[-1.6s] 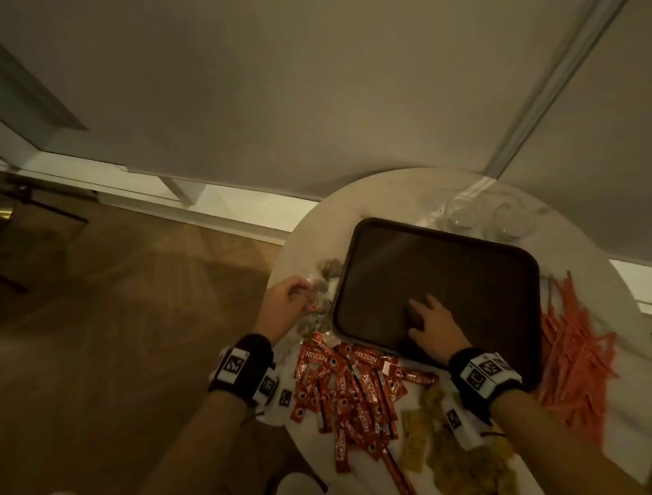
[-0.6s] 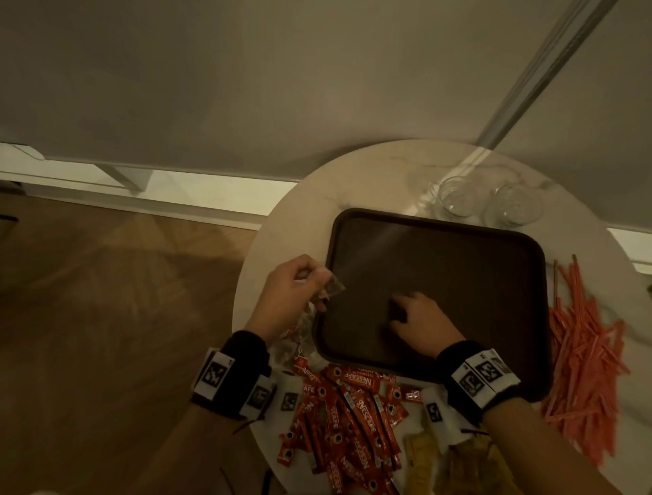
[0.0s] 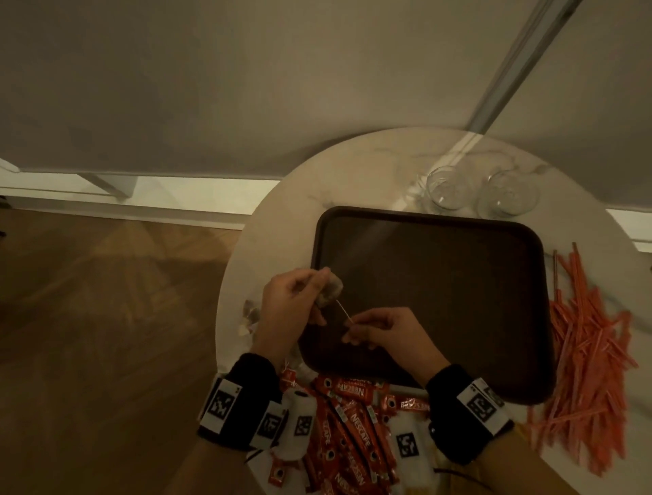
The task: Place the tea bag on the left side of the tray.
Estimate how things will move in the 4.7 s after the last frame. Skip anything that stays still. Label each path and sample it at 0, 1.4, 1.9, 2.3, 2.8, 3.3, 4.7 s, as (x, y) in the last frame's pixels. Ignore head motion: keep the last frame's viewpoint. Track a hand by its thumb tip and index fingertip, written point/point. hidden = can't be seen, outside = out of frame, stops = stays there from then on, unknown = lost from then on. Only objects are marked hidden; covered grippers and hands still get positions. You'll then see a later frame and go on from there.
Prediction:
pyramid tea bag: (329, 289) (348, 305) (349, 224) (350, 230) stops
pyramid tea bag: hidden hidden hidden hidden hidden (317, 302) (380, 388)
left hand: (323, 270)/(331, 279) (346, 301)/(346, 294) (351, 222)/(345, 216) (349, 232)/(355, 219) (315, 272)/(310, 249) (308, 292)/(303, 299) (359, 372)/(362, 385)
right hand: (352, 326)/(347, 323) (372, 287)/(369, 290) (373, 286)/(370, 288) (373, 287)/(371, 289) (377, 287)/(374, 292) (312, 324)/(308, 273) (389, 364)/(366, 362)

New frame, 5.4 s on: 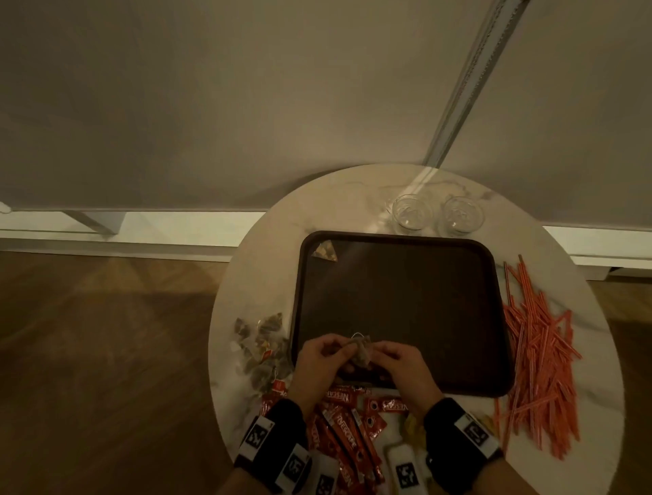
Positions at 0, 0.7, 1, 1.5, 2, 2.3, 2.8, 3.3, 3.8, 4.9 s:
pyramid tea bag: (360, 351) (348, 248) (345, 250) (345, 249) (349, 247) (352, 248) (347, 253) stops
pyramid tea bag with white tag: hidden hidden hidden hidden hidden hidden (267, 323) (270, 321) (304, 325) (261, 336)
left hand: (352, 344)/(356, 345) (360, 334)/(351, 295) (358, 337)/(351, 294) (323, 254)/(317, 234) (329, 250)/(333, 236) (327, 251)/(329, 232) (240, 323)/(248, 315) (271, 313)/(267, 322) (292, 320)/(295, 319) (244, 321)/(255, 328)
right hand: (368, 350)/(359, 352) (354, 249)/(354, 251) (350, 243)/(360, 251) (351, 263)/(343, 235) (344, 261)/(352, 244) (349, 263)/(357, 239) (355, 360)/(358, 320) (353, 361)/(362, 322) (293, 358)/(283, 332) (324, 386)/(312, 381)

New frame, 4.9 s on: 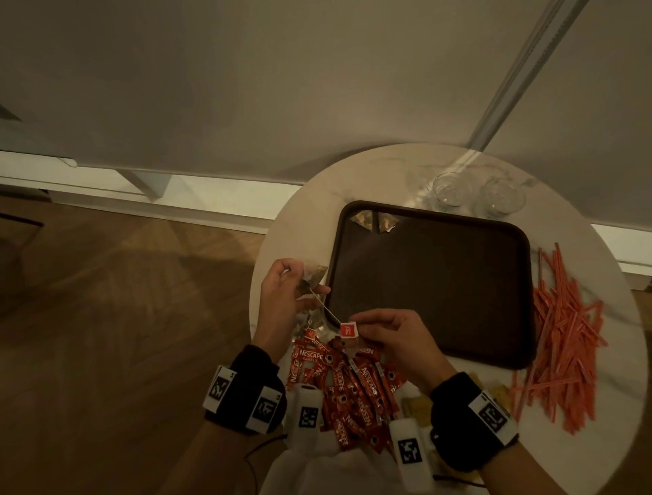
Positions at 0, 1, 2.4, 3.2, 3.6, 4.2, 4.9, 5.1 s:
pyramid tea bag with white tag: (311, 277) (361, 354) (391, 325) (326, 273) (355, 294) (402, 329) (379, 315) (395, 331)
pyramid tea bag with red tag: hidden hidden (370, 336) (318, 276) (310, 238) (319, 270) stops
left hand: (297, 261)/(306, 269) (363, 327)/(367, 325) (357, 305)/(360, 316) (303, 249)/(308, 254) (302, 251)/(306, 255) (335, 290)/(346, 286) (386, 313)/(388, 291) (415, 348)/(409, 305)
right hand: (362, 326)/(351, 321) (383, 334)/(379, 323) (410, 323)/(407, 316) (391, 281)/(384, 278) (398, 297)/(391, 295) (384, 294)/(378, 292) (410, 338)/(402, 327) (413, 332)/(398, 324)

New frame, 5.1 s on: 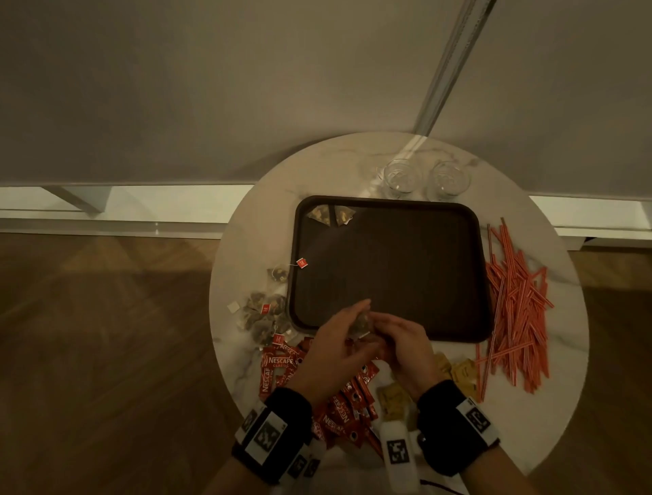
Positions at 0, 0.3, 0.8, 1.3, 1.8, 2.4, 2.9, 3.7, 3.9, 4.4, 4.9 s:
pyramid tea bag with white tag: (360, 326) (361, 327) (358, 316) (356, 307) (321, 236) (320, 236) (319, 231) stops
pyramid tea bag with red tag: (278, 274) (278, 274) (278, 274) (278, 274) hidden hidden hidden hidden hidden (279, 272) (306, 295)
left hand: (380, 340)/(370, 298) (359, 327)/(368, 288) (355, 314)/(358, 305) (358, 306)/(355, 293) (321, 232)/(317, 225) (330, 244)/(326, 219) (329, 231)/(324, 223) (324, 227)/(321, 219) (322, 229)/(320, 215) (284, 281)/(283, 271) (299, 287)/(303, 286)
right hand: (378, 323)/(362, 318) (378, 324)/(367, 313) (379, 312)/(370, 300) (391, 304)/(379, 294) (369, 284)/(359, 287) (377, 286)/(368, 292) (377, 286)/(368, 291) (377, 284)/(369, 291) (377, 284)/(369, 292) (377, 281)/(369, 292) (338, 299)/(333, 297)

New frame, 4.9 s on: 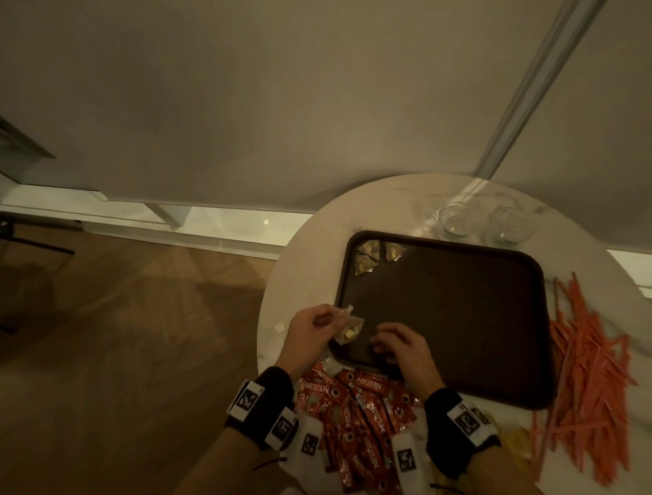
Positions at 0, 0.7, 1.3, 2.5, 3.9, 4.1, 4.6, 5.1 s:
pyramid tea bag with red tag: (348, 328) (399, 373) (403, 373) (408, 357) (396, 268) (402, 273) (397, 271) (395, 270)
left hand: (343, 318)/(347, 318) (350, 342)/(360, 338) (381, 366)/(394, 367) (398, 356)/(404, 344) (393, 275)/(388, 268) (397, 277)/(393, 277) (397, 277)/(394, 268) (392, 280)/(390, 270)
right hand: (380, 335)/(375, 333) (407, 373)/(399, 376) (408, 375)/(407, 369) (401, 360)/(402, 346) (399, 277)/(400, 288) (409, 281)/(411, 282) (407, 277)/(410, 263) (397, 283)/(403, 280)

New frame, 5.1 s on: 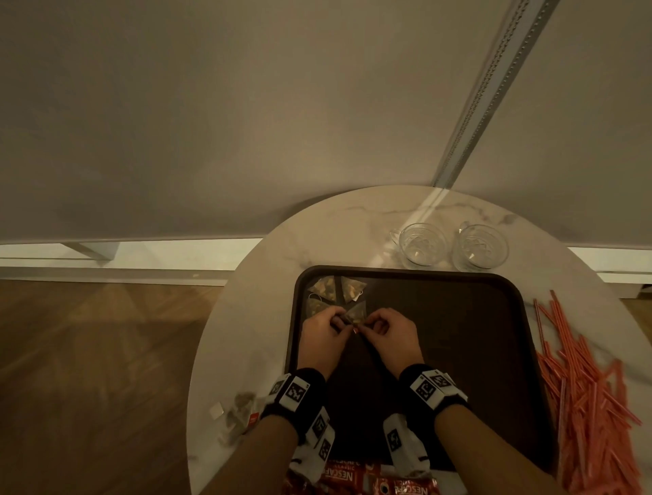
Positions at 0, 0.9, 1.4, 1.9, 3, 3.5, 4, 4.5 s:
pyramid tea bag with red tag: hidden (239, 405) (235, 411) (231, 413) (305, 456) (346, 484) (352, 480) (349, 467)
left hand: (354, 327)/(350, 314) (227, 392)/(234, 390) (242, 415)/(248, 402) (226, 404)/(223, 409) (301, 452)/(302, 458) outside/(342, 473) (342, 474)/(344, 474) (317, 449)/(330, 467)
right hand: (359, 330)/(366, 325) (370, 356)/(368, 346) (361, 461)/(365, 398) (357, 459)/(369, 397) (337, 484)/(313, 469) (363, 458)/(339, 442) (365, 452)/(337, 452) (366, 461)/(352, 433)

